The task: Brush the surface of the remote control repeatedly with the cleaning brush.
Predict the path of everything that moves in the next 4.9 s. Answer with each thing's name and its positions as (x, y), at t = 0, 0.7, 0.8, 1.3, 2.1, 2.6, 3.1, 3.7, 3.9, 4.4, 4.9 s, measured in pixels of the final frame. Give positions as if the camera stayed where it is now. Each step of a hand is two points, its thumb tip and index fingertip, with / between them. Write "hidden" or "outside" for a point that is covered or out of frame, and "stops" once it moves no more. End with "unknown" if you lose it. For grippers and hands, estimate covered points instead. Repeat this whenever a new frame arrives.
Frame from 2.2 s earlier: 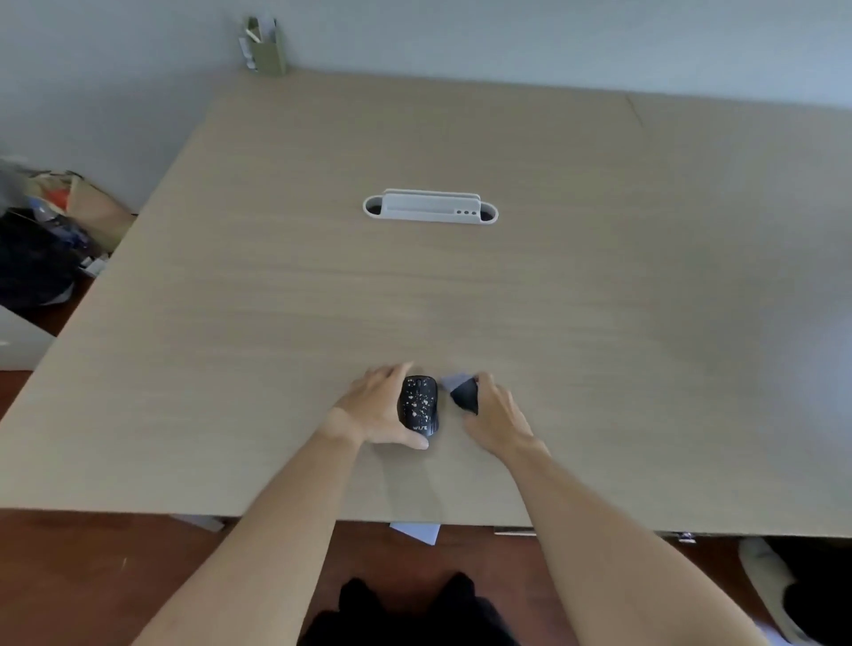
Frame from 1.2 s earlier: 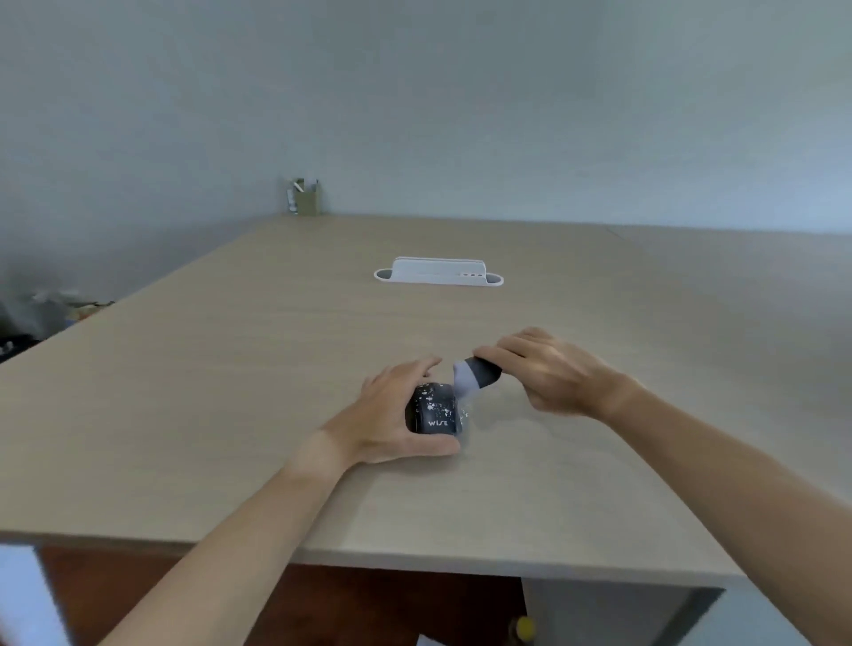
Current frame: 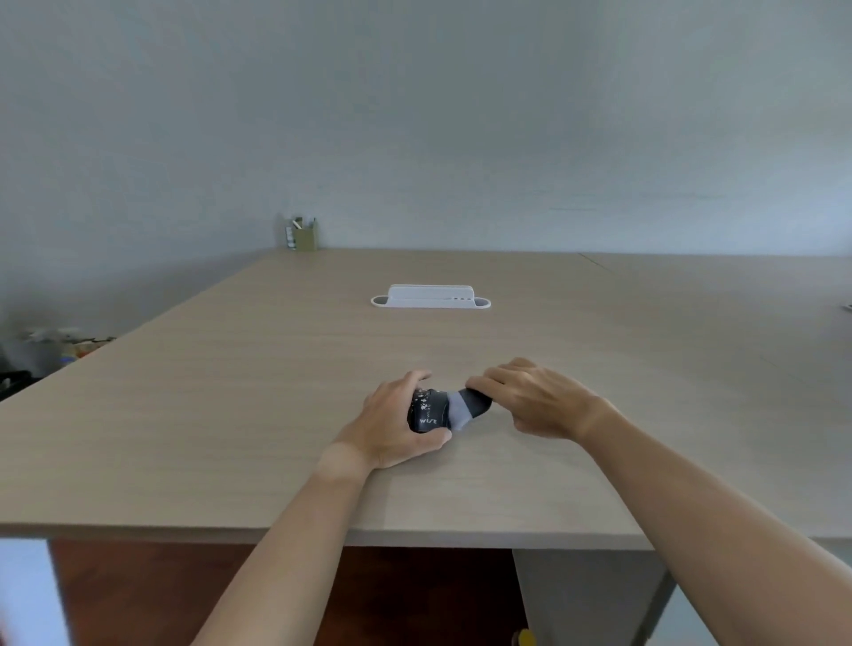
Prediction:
black cleaning brush with pale bristles: (474, 402) (468, 394) (481, 388) (469, 373) (467, 380) (466, 390) (466, 395) (465, 376) (468, 389) (465, 378) (455, 374)
left hand: (447, 431)/(432, 374) (431, 424)/(424, 374) (428, 424)/(424, 373) (432, 420)/(422, 384) (425, 417)/(428, 391) (412, 415)/(425, 386) (398, 414)/(422, 380) (417, 410)/(427, 378) (454, 415)/(428, 385) (438, 416)/(422, 377) (442, 416)/(418, 371)
right hand: (526, 396)/(481, 385) (509, 383)/(466, 377) (519, 378)/(480, 374) (493, 360)/(479, 371) (485, 364)/(476, 373) (489, 376)/(472, 381) (490, 380)/(469, 386) (483, 363)/(474, 368) (483, 372)/(473, 380) (485, 367)/(475, 373) (477, 368)/(467, 370)

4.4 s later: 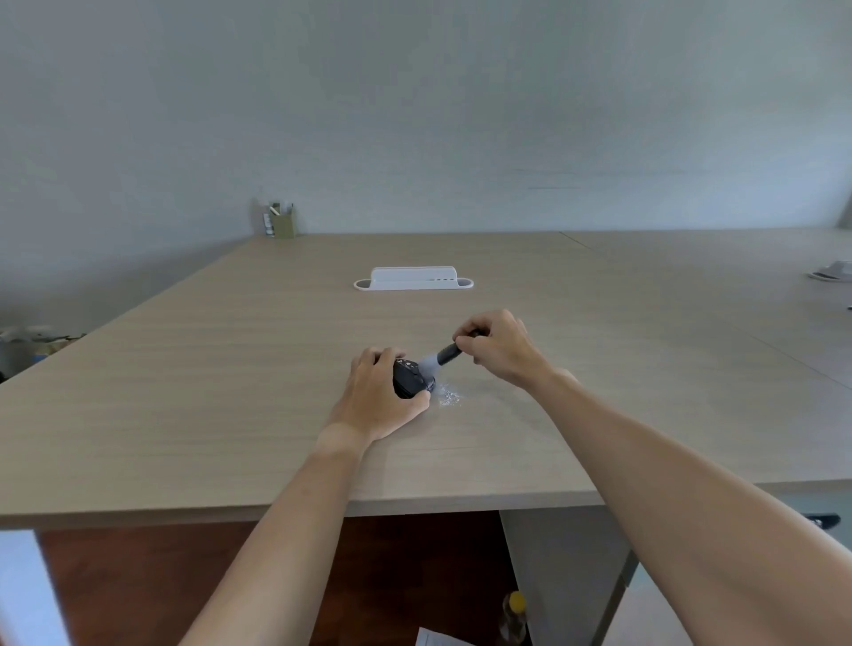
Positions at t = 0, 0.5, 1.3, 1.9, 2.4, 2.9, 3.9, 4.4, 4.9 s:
black cleaning brush with pale bristles: (449, 353) (438, 350) (439, 360) (444, 356) (435, 350) (442, 358) (419, 350) (418, 356) (436, 357)
left hand: (424, 391)/(406, 355) (428, 392)/(403, 350) (419, 399)/(415, 361) (419, 399)/(414, 362) (415, 399)/(411, 357) (433, 390)/(407, 350) (427, 392)/(402, 346) (426, 393)/(394, 337) (427, 396)/(390, 335)
right hand: (467, 342)/(458, 349) (460, 343)/(450, 346) (459, 351)/(445, 349) (463, 346)/(449, 344) (456, 341)/(443, 341) (461, 343)/(443, 348) (435, 340)/(423, 339) (438, 348)/(427, 346) (455, 347)/(441, 346)

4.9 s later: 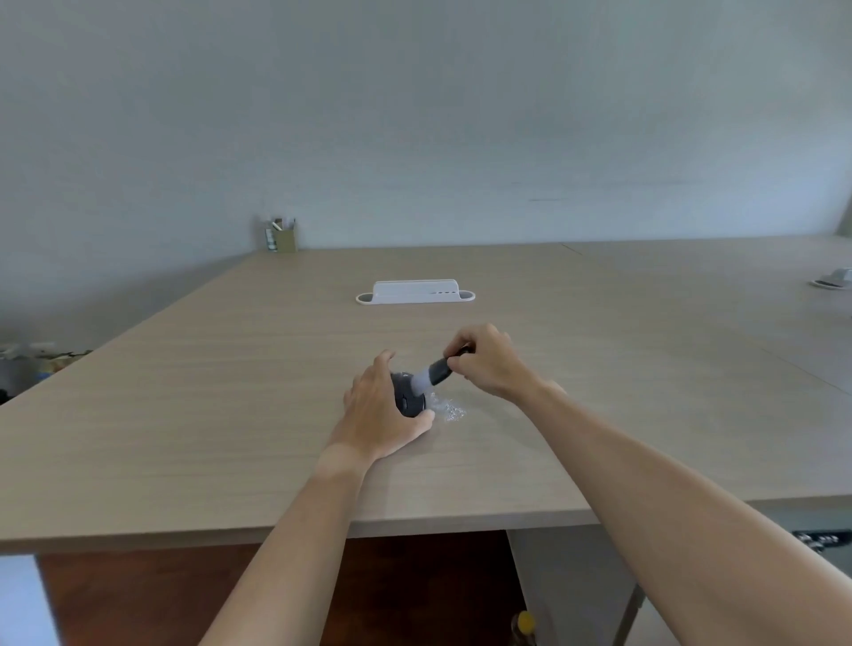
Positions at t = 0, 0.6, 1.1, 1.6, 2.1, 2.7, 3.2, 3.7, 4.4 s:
black cleaning brush with pale bristles: (439, 372) (431, 351) (423, 365) (429, 357) (438, 351) (430, 372) (439, 366) (429, 360) (429, 358)
left hand: (431, 411)/(392, 350) (433, 405)/(390, 345) (424, 408)/(387, 347) (424, 410)/(386, 344) (420, 411)/(385, 345) (417, 412)/(388, 348) (412, 412)/(393, 351) (416, 408)/(399, 353) (404, 409)/(399, 356)
right hand: (458, 361)/(444, 361) (450, 344)/(440, 343) (446, 357)/(431, 356) (449, 348)/(435, 348) (462, 339)/(444, 343) (456, 362)/(439, 362) (468, 355)/(443, 355) (455, 355)/(440, 350) (455, 350)/(440, 347)

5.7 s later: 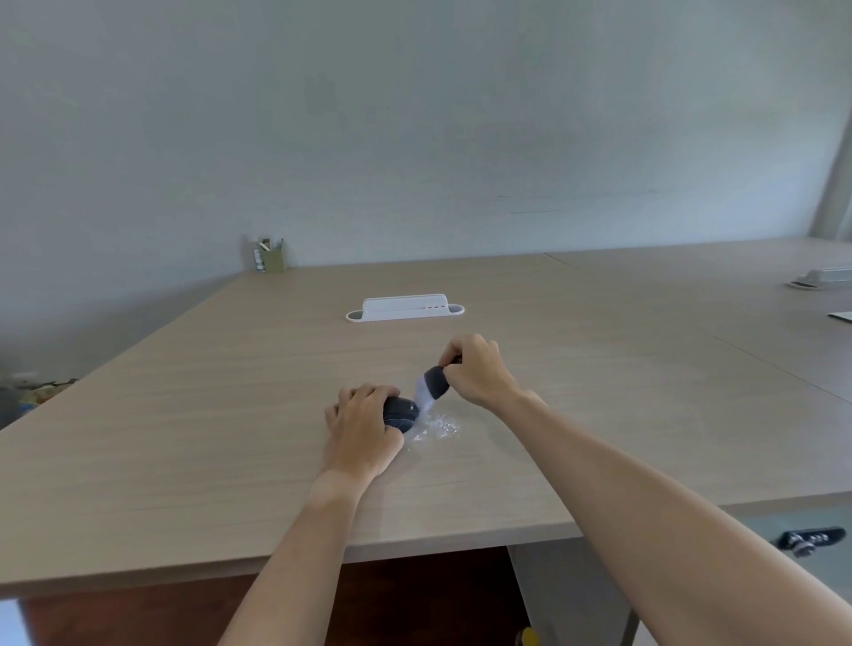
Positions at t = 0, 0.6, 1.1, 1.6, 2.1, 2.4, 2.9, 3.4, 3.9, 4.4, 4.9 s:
black cleaning brush with pale bristles: (435, 381) (422, 390) (429, 376) (413, 375) (409, 385) (399, 380) (411, 384) (419, 377) (409, 371) (422, 391) (416, 386)
left hand: (380, 429)/(400, 393) (412, 424)/(399, 400) (411, 426)/(403, 393) (416, 420)/(389, 373) (417, 422)/(380, 367) (419, 419)/(376, 365) (412, 420)/(377, 365) (409, 425)/(378, 367) (400, 422)/(387, 367) (413, 425)/(392, 371) (375, 416)/(393, 379)
right hand: (461, 372)/(441, 374) (449, 378)/(433, 381) (457, 366)/(437, 366) (435, 365)/(425, 367) (432, 370)/(418, 379) (417, 364)/(410, 371) (431, 370)/(421, 381) (437, 362)/(429, 373) (429, 359)/(422, 372) (446, 379)/(429, 381) (440, 375)/(426, 374)

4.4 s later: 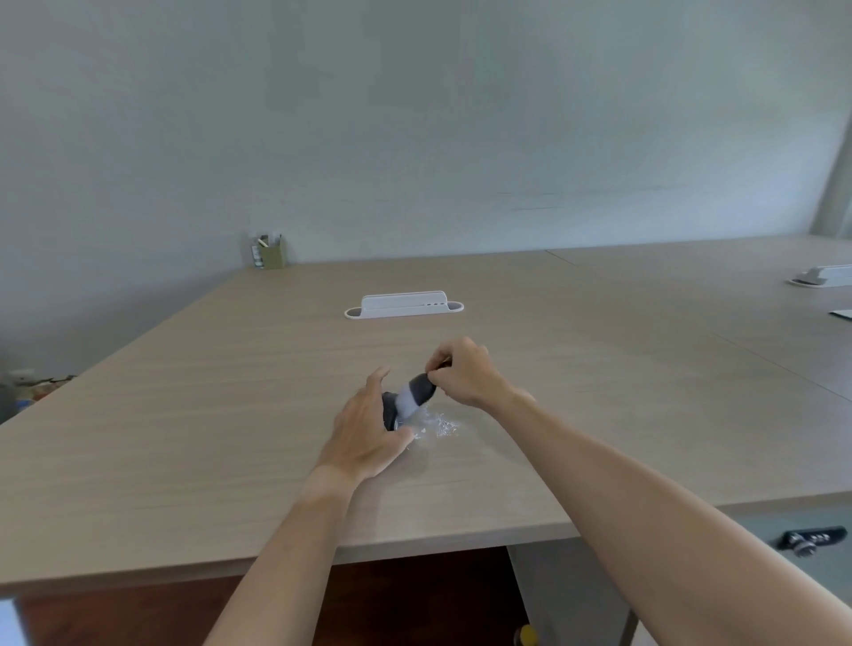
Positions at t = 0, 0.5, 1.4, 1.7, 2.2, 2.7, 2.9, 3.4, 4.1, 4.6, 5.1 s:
black cleaning brush with pale bristles: (421, 389) (415, 384) (421, 382) (410, 387) (425, 381) (412, 370) (415, 385) (418, 370) (412, 381) (414, 367) (397, 377)
left hand: (412, 424)/(391, 369) (373, 414)/(391, 377) (377, 409)/(391, 387) (401, 415)/(379, 376) (382, 425)/(379, 373) (380, 427)/(383, 375) (377, 426)/(379, 371) (370, 430)/(376, 367) (367, 430)/(374, 370) (363, 424)/(373, 369) (404, 409)/(363, 372)
right hand: (445, 377)/(428, 380) (439, 373)/(424, 373) (443, 376)/(426, 375) (431, 373)/(421, 385) (445, 361)/(432, 369) (437, 354)/(421, 361) (437, 368)/(425, 380) (440, 353)/(426, 370) (430, 362)/(414, 370) (435, 352)/(428, 369) (419, 361)/(415, 376)

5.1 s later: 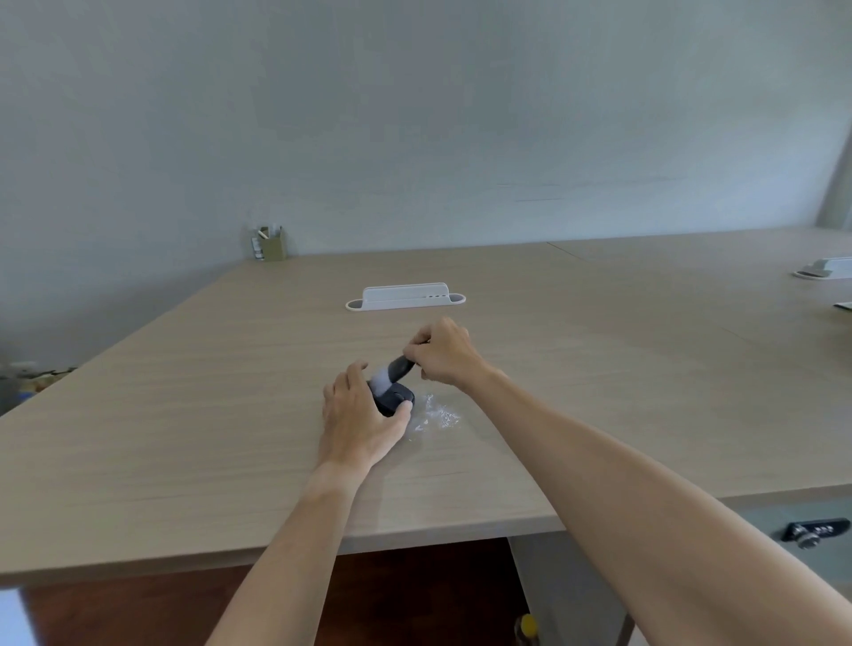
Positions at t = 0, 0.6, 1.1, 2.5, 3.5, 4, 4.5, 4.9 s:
black cleaning brush with pale bristles: (399, 369) (417, 364) (398, 355) (415, 365) (394, 357) (397, 369) (404, 372) (405, 373)
left hand: (406, 401)/(365, 364) (402, 405)/(366, 360) (406, 407)/(361, 357) (405, 410)/(357, 356) (398, 409)/(355, 357) (387, 418)/(358, 359) stops
right hand: (422, 353)/(417, 368) (435, 352)/(427, 363) (420, 343)/(411, 360) (438, 354)/(421, 358) (418, 348)/(407, 352) (425, 355)/(410, 361) stops

